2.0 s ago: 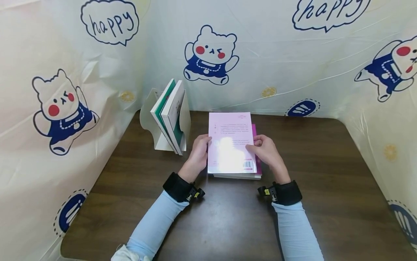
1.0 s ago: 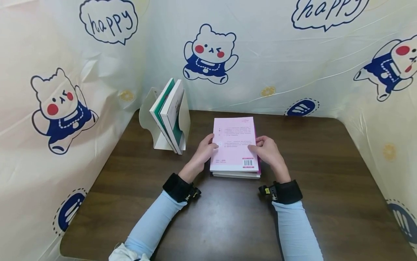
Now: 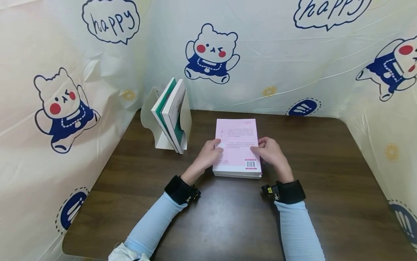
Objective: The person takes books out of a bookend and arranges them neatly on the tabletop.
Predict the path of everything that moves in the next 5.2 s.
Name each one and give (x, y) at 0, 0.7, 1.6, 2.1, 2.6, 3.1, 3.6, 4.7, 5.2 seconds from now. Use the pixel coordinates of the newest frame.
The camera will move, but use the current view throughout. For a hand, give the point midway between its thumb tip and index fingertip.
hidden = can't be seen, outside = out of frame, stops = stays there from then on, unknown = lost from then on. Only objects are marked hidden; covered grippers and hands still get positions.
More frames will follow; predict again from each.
left hand: (215, 144) (217, 146) (216, 147) (216, 148) (216, 148) (217, 149) (216, 148) (195, 148) (162, 140)

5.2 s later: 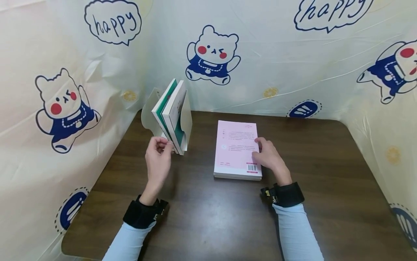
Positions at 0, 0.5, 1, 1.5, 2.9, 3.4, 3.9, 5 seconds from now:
green and yellow book: (165, 113) (165, 113) (164, 114) (164, 115) (163, 122) (162, 122) (162, 123) (156, 127)
left hand: (162, 141) (154, 130) (156, 127) (158, 125) (158, 129) (158, 125) (156, 125) (145, 127)

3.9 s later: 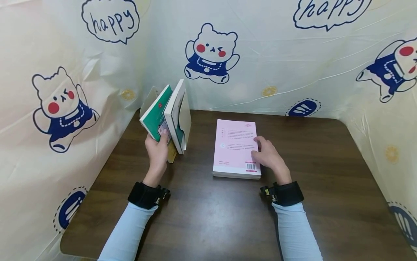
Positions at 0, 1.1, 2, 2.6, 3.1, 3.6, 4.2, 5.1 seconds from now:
green and yellow book: (160, 123) (154, 127) (147, 129) (143, 132) (141, 136) (136, 141) (143, 144) (156, 146)
left hand: (155, 124) (144, 126) (135, 128) (130, 131) (127, 136) (124, 142) (129, 146) (143, 146)

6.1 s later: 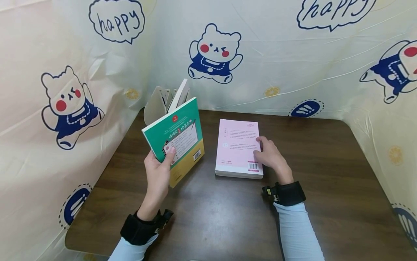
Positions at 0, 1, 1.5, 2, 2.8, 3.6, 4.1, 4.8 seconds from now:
green and yellow book: (177, 141) (186, 137) (185, 133) (186, 134) (187, 133) (198, 133) (207, 135) (216, 139)
left hand: (165, 141) (173, 136) (172, 132) (175, 131) (173, 128) (183, 123) (185, 124) (191, 130)

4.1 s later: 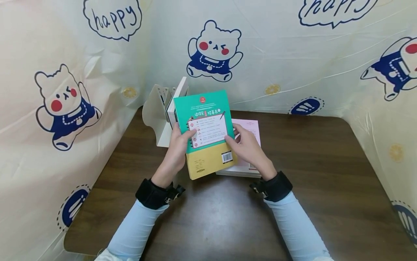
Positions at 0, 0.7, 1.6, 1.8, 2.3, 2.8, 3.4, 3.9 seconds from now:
green and yellow book: (207, 134) (216, 138) (225, 137) (226, 139) (229, 139) (230, 140) (234, 140) (237, 140)
left hand: (184, 124) (191, 130) (195, 131) (196, 132) (200, 134) (201, 136) (209, 141) (212, 141)
right hand: (220, 132) (230, 135) (238, 134) (239, 135) (241, 136) (243, 137) (247, 137) (250, 138)

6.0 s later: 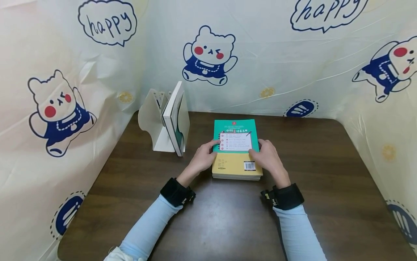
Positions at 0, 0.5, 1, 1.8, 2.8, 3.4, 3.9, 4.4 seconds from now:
left hand: (213, 146) (213, 146) (213, 146) (212, 147) (201, 153) (168, 144) (168, 133) (171, 130)

